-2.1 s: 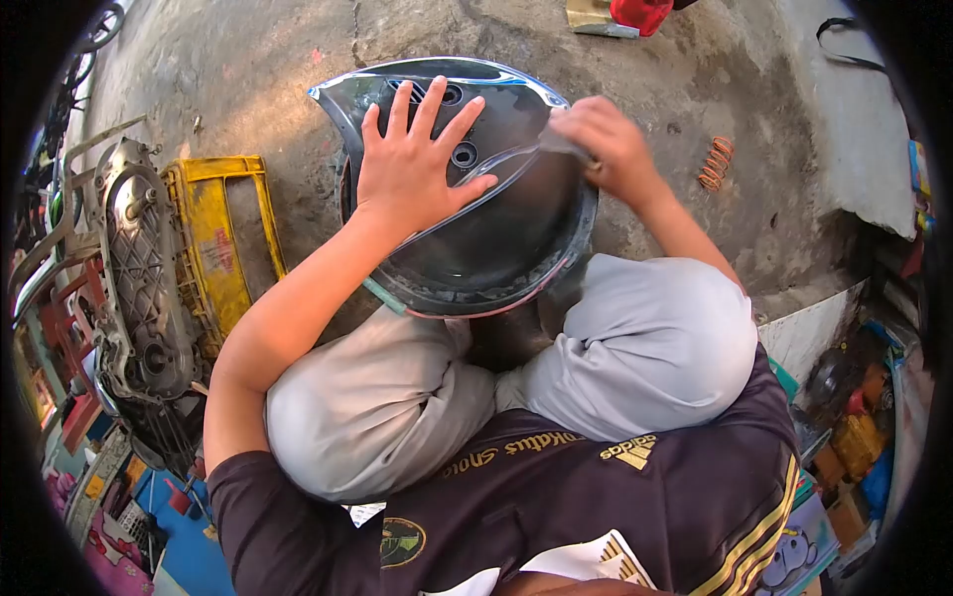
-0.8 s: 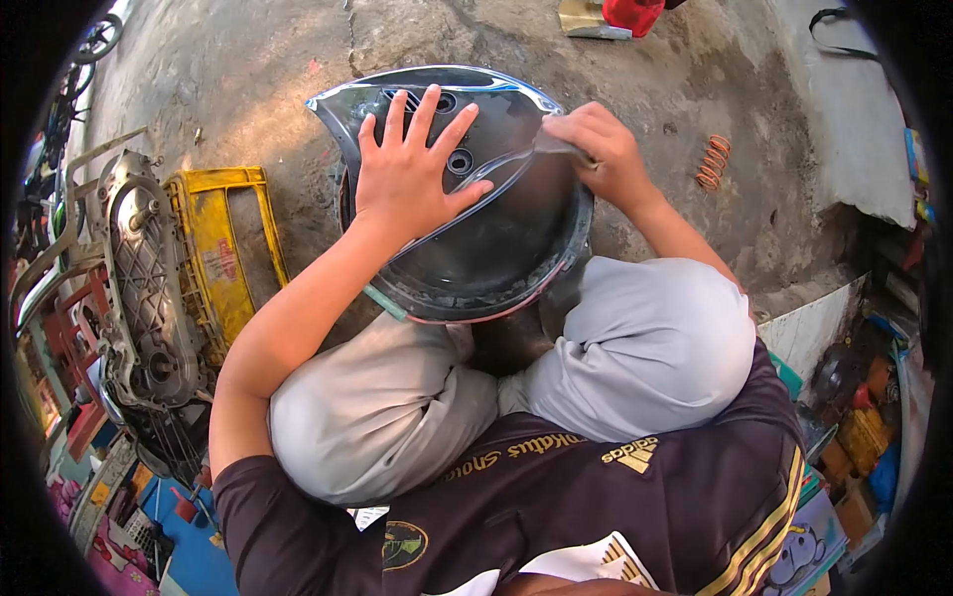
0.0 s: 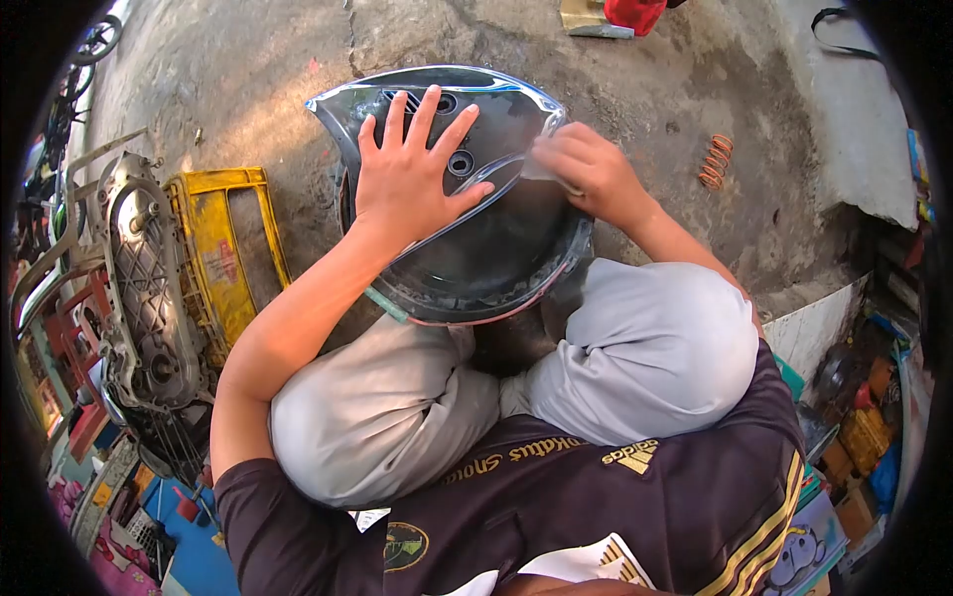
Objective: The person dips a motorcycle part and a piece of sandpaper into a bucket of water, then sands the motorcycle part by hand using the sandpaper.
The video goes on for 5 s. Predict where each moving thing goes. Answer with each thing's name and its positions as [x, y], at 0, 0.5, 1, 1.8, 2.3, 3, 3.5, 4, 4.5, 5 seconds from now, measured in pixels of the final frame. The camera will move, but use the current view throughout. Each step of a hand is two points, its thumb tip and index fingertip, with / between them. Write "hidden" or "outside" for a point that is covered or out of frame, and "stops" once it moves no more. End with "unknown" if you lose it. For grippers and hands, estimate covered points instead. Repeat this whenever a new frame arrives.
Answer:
dark sandpaper piece: [542, 167] [542, 166] [535, 167] [661, 129] [524, 201] [487, 181] [551, 149] [523, 97] [472, 79] [508, 68]
black motorcycle cover with chrome trim: [436, 145] [436, 144] [437, 146] [444, 164] [421, 215] [421, 202] stops
left hand: [485, 185]/[478, 107] [485, 183]/[478, 107] [484, 184]/[477, 108] [456, 182]/[449, 112] [437, 206]/[429, 132] [429, 201]/[413, 181] [462, 212]/[416, 169] [497, 209]/[425, 92] [466, 138]/[407, 95] [443, 114]/[426, 74]
right hand: [561, 165]/[541, 141] [567, 162]/[544, 143] [560, 164]/[541, 145] [656, 155]/[631, 64] [506, 257]/[493, 152] [530, 281]/[486, 141] [550, 154]/[538, 61] [600, 103]/[561, 31] [584, 150]/[507, 0] [545, 76]/[516, 4]

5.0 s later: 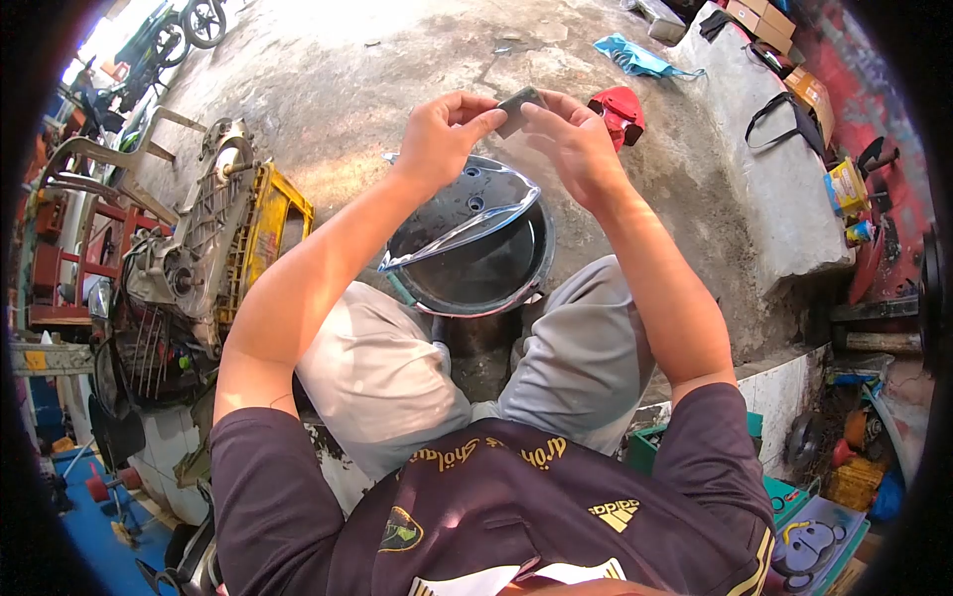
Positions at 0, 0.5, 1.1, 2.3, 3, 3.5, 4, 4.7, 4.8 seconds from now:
dark sandpaper piece: [517, 110] [579, 121] [525, 202] [521, 211] hidden hidden [524, 208] [526, 199] [535, 193]
left hand: [500, 116]/[493, 113] [485, 169]/[472, 144] [467, 230]/[473, 174] [470, 228]/[472, 175] unknown
right hand: [525, 107]/[521, 96] [575, 111]/[575, 103] [531, 197]/[520, 188] [534, 207]/[520, 202] [535, 207]/[522, 199] [532, 212]/[517, 204] [528, 218]/[521, 200] stops

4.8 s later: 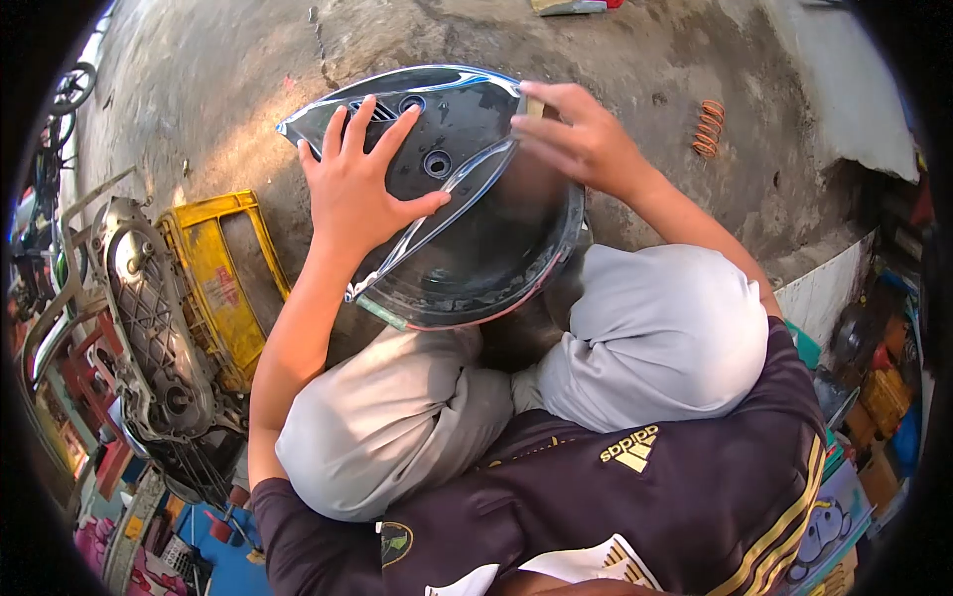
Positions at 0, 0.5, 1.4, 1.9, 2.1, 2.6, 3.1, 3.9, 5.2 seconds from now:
dark sandpaper piece: [532, 110] [530, 116] [519, 129] [509, 144] hidden hidden hidden hidden hidden
right hand: [527, 159]/[515, 128] [536, 151]/[515, 128] [522, 151]/[507, 132] [521, 154]/[509, 137] [533, 133]/[522, 114] [543, 126]/[526, 109] [545, 138]/[526, 121] [539, 143]/[516, 130] [536, 136]/[518, 118]

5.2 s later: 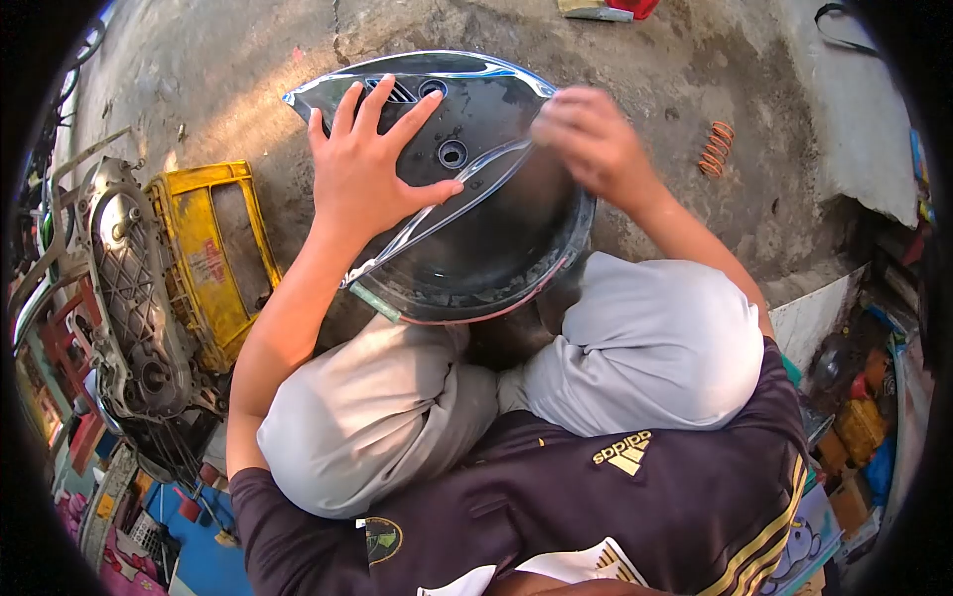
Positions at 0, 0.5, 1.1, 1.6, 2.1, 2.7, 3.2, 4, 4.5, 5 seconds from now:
dark sandpaper piece: hidden hidden [517, 172] [514, 175] [514, 168] [555, 101] [547, 112] [551, 114] [554, 108] [547, 116]
right hand: [557, 137]/[543, 117] [559, 139]/[542, 123] [533, 173]/[519, 164] [533, 179]/[516, 170] [531, 171]/[514, 164] [551, 128]/[541, 114] [547, 139]/[535, 128] [564, 125]/[549, 106] [569, 111]/[554, 97] [561, 124]/[546, 111]

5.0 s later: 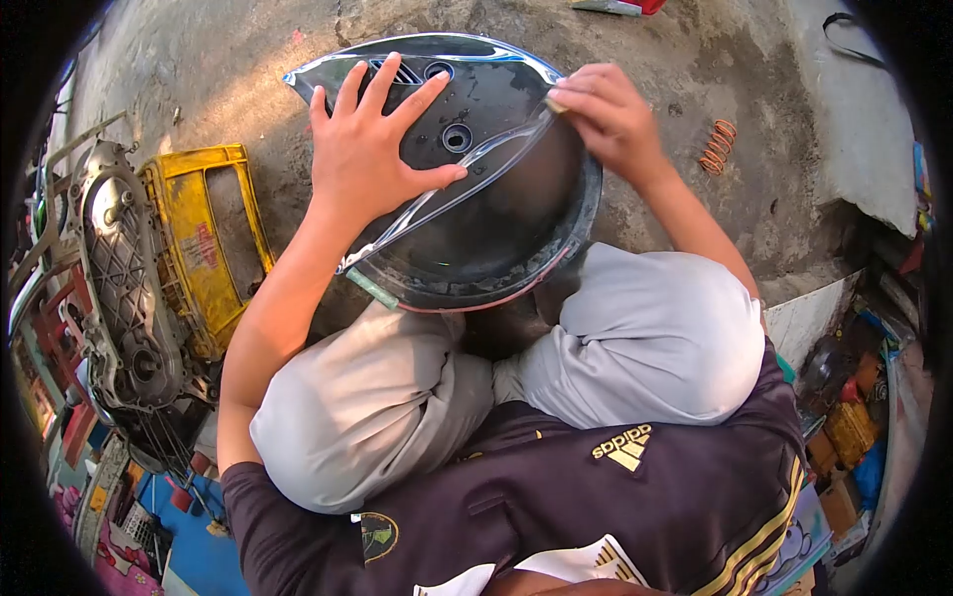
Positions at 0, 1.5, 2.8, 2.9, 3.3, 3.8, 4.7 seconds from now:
dark sandpaper piece: [555, 104] [550, 107] [565, 94] [566, 95] [547, 117] [533, 138] [571, 96]
right hand: [569, 113]/[555, 99] [561, 112]/[550, 100] [578, 100]/[569, 88] [577, 104]/[566, 93] [565, 116]/[554, 105] [548, 136]/[533, 130] [577, 103]/[569, 91]

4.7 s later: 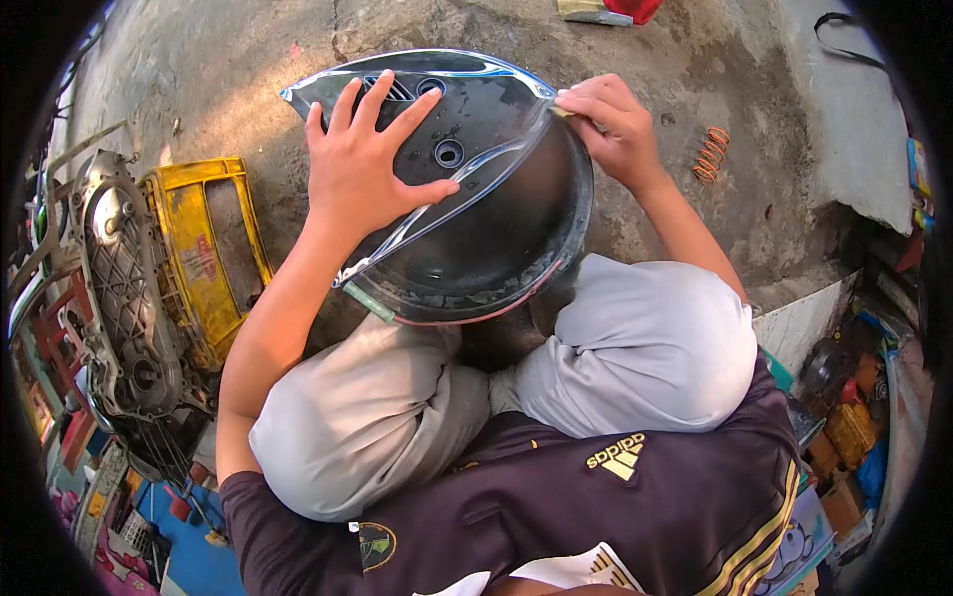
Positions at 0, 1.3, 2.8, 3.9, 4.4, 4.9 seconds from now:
dark sandpaper piece: [561, 110] [553, 119] [551, 125] [540, 146] [547, 134] [553, 124]
right hand: [567, 116]/[559, 105] [563, 126]/[550, 108] [558, 142]/[548, 130] [551, 151]/[538, 140] [555, 137]/[548, 124] [559, 130]/[553, 114]

